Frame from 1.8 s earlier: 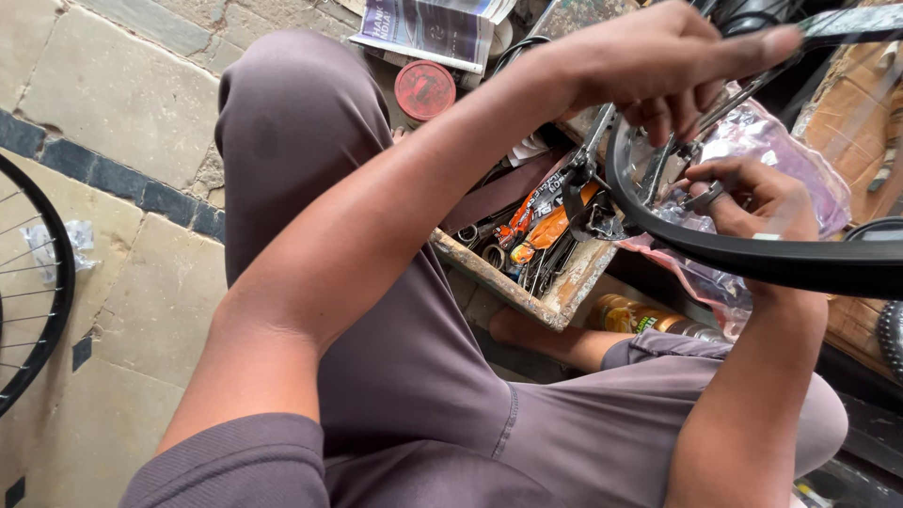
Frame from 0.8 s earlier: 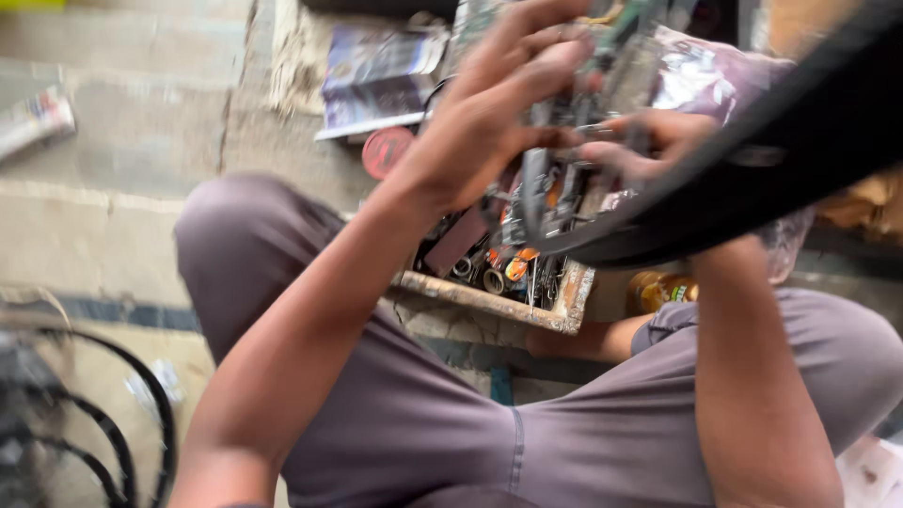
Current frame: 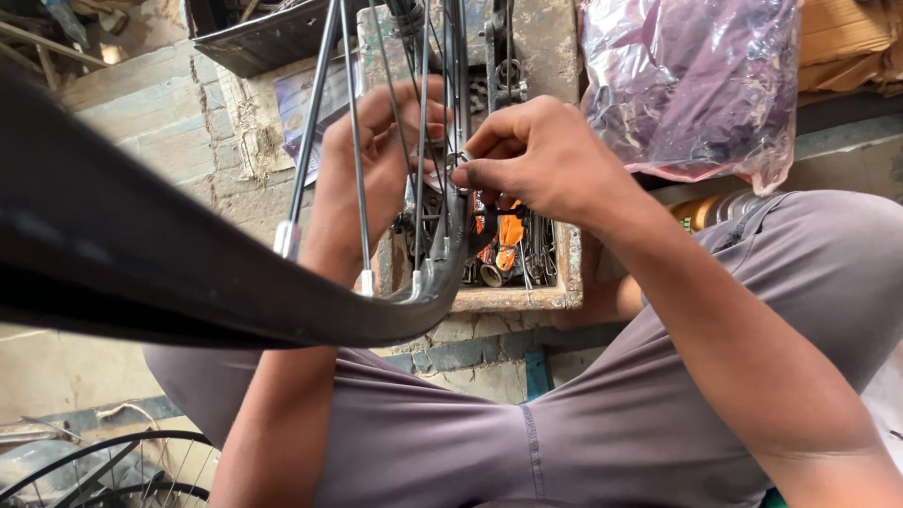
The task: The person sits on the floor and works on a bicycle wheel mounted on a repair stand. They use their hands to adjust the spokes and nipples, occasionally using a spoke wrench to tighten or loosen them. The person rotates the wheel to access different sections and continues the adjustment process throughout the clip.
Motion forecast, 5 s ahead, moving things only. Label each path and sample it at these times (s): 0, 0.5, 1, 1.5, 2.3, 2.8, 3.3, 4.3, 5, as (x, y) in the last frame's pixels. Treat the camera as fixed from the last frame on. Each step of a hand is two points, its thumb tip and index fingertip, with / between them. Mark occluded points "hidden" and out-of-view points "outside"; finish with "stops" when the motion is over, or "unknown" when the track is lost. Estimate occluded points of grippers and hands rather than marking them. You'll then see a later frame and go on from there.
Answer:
black spoked bicycle wheel: (282, 296) (290, 231) (282, 230) (284, 248) (278, 319) (263, 314) (262, 313) (273, 286) (273, 265)
round metal spoke wrench: (459, 161) (457, 161) (478, 109) (469, 170) (445, 177) (439, 152) (442, 179) (444, 168) (453, 167)
left hand: (420, 114)/(436, 86) (449, 121)/(461, 114) (403, 92)/(406, 74) (461, 142)/(463, 127) (447, 145)/(448, 144) (435, 131)/(423, 135) (441, 142)/(432, 155) (443, 124)/(425, 140) (451, 132)/(426, 158)
right hand: (461, 172)/(470, 162) (456, 175)/(472, 176) (493, 102)/(489, 99) (474, 175)/(471, 162) (447, 182)/(456, 179) (448, 150)/(437, 139) (453, 192)/(463, 176) (455, 163)/(446, 146) (468, 158)/(451, 142)

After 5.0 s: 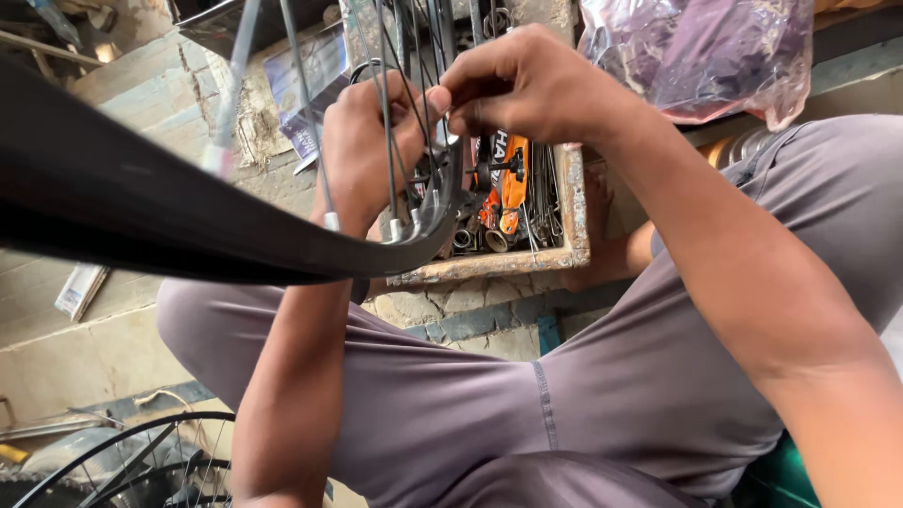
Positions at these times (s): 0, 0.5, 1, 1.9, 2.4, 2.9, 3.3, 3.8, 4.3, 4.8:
black spoked bicycle wheel: (275, 243) (279, 268) (280, 240) (274, 208) (271, 196) (274, 254) (276, 230) (271, 230) (267, 193) (269, 224)
round metal spoke wrench: (447, 130) (450, 129) (446, 116) (452, 114) (449, 110) (463, 127) (436, 141) (453, 141) (460, 127) (453, 159)
left hand: (442, 92)/(419, 123) (426, 100)/(427, 83) (438, 87)/(446, 87) (446, 69)/(434, 89) (445, 60)/(435, 77) (418, 91)/(407, 68) (406, 85)/(414, 97) (445, 117)/(416, 142) (461, 132)/(440, 101) (466, 118)/(421, 138)
right hand: (462, 118)/(443, 103) (464, 129)/(467, 119) (452, 130)/(469, 111) (466, 124)/(463, 102) (479, 104)/(460, 85) (481, 137)/(487, 112) (441, 140)/(452, 124) (441, 132)/(427, 122) (478, 139)/(462, 108) (472, 170)/(472, 131)

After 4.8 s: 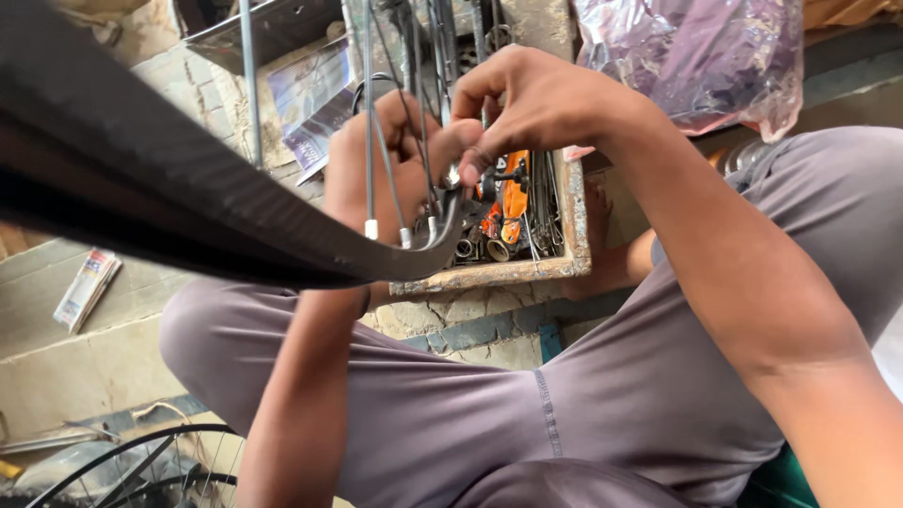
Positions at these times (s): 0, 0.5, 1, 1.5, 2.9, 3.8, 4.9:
black spoked bicycle wheel: (275, 233) (269, 206) (276, 226) (274, 237) (274, 198) (249, 148) (256, 212)
round metal spoke wrench: (456, 169) (450, 149) (458, 153) (478, 49) (454, 109) (446, 159) (454, 160)
left hand: (470, 130)/(426, 148) (441, 159)/(461, 130) (461, 125)/(436, 142) (407, 139)/(394, 98) (438, 101)/(436, 77) (443, 137)/(429, 148) (428, 147)/(427, 141)
right hand: (475, 179)/(475, 142) (463, 171)/(485, 126) (472, 166)/(462, 146) (478, 65)/(488, 52) (463, 111)/(459, 98) (459, 164)/(448, 153) (458, 174)/(464, 162)

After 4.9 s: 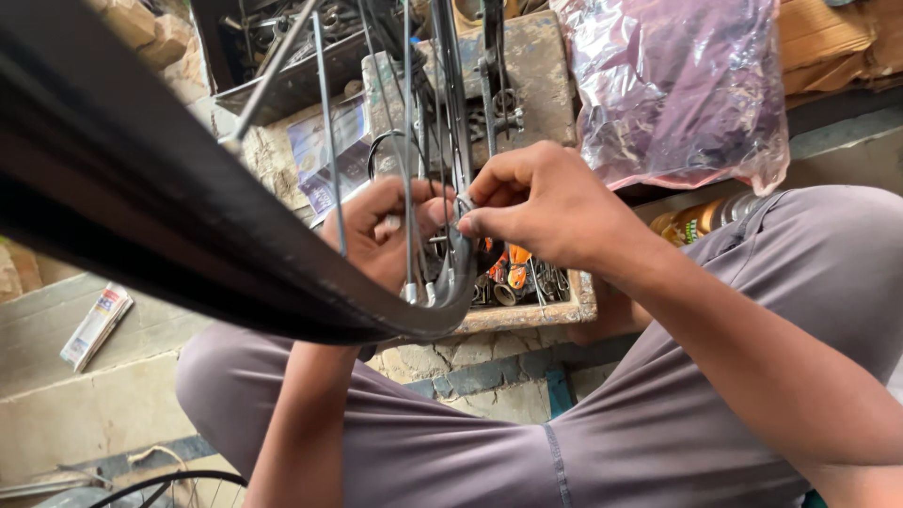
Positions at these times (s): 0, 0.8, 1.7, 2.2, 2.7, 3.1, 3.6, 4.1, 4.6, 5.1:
black spoked bicycle wheel: (275, 261) (287, 258) (555, 217) (512, 220) (397, 302) (452, 252) (251, 241) stops
round metal spoke wrench: (463, 212) (466, 183) (522, 174) (426, 148) (281, 108) (297, 124) (362, 145) hidden hidden hidden
left hand: (440, 201)/(438, 195) (445, 184)/(448, 169) (542, 159)/(507, 155) (507, 171)/(497, 126) (283, 82)/(301, 74) (288, 92)/(298, 94) (347, 133)/(349, 125) (398, 183)/(391, 183) (481, 271)/(461, 263) (459, 255)/(459, 230)
right hand: (467, 225)/(473, 213) (482, 184)/(464, 167) (555, 178)/(539, 153) (542, 131)/(548, 102) outside (673, 2)/outside (617, 73)/(612, 63) (556, 160)/(542, 146) (459, 293)/(450, 275) (491, 260)/(468, 245)

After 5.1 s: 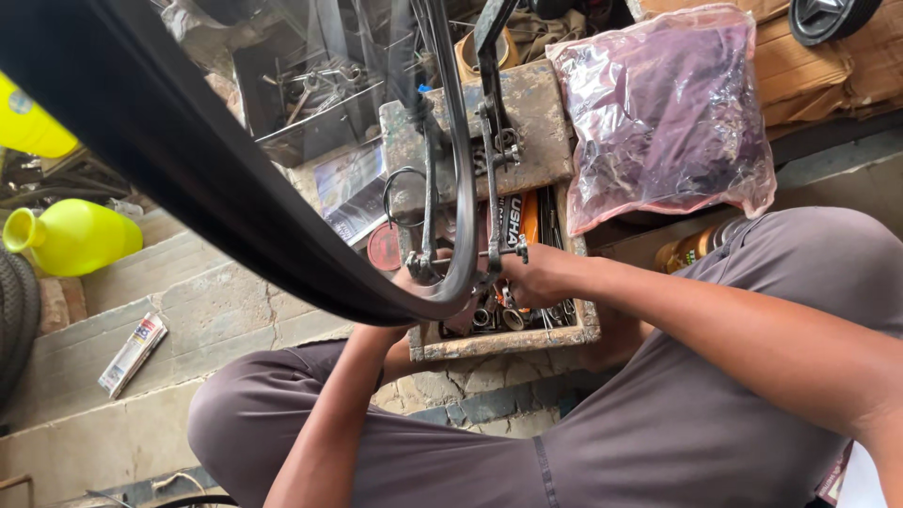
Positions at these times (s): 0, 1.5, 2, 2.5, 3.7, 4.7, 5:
left hand: (469, 281)/(469, 258) (439, 247)/(450, 243) (439, 248)/(450, 243) (441, 246)/(451, 246) (441, 245)/(452, 248) (478, 226)/(483, 238) (492, 215)/(497, 223)
right hand: (498, 285)/(477, 271) (509, 286)/(499, 289) (512, 290)/(506, 292) (499, 282)/(499, 280) (507, 287)/(502, 285) (529, 271)/(492, 268) (533, 272)/(507, 268)

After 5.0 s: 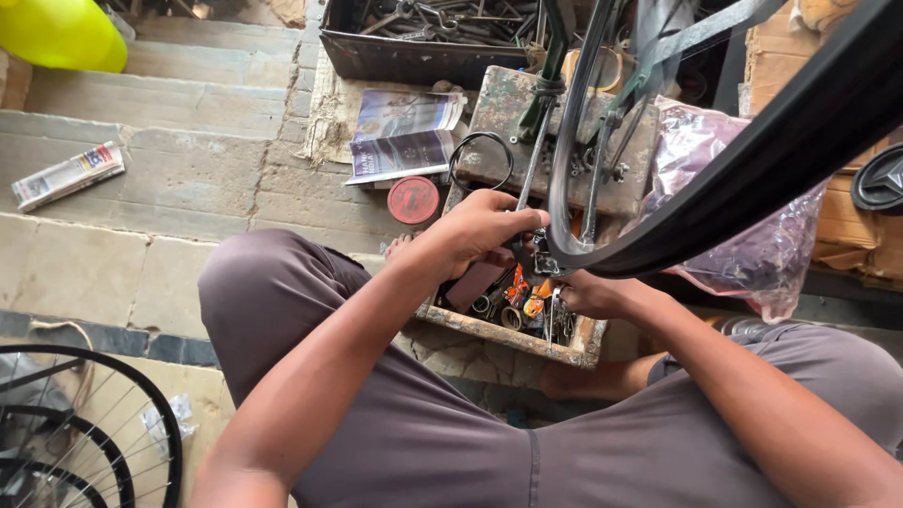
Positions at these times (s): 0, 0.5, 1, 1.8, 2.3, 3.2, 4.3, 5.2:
black spoked bicycle wheel: (713, 205) (713, 205) (713, 205) (713, 205) (713, 205) (713, 205) (616, 163) (588, 169)
round metal spoke wrench: hidden (563, 295) (578, 290) hidden hidden (641, 278) (598, 284) (642, 276)
left hand: (545, 217)/(539, 226) (520, 171)/(496, 214) (546, 187)/(515, 201) (561, 199)/(523, 217) (546, 202)/(511, 218) (500, 216)/(496, 202) (521, 273)/(524, 248) (509, 263)/(499, 256)
right hand: (549, 284)/(523, 270) (557, 292)/(537, 281) (565, 290)/(553, 279) (570, 285)/(559, 281) (708, 264)/(698, 256) (657, 279)/(620, 225) (617, 283)/(590, 247) (654, 279)/(614, 225)

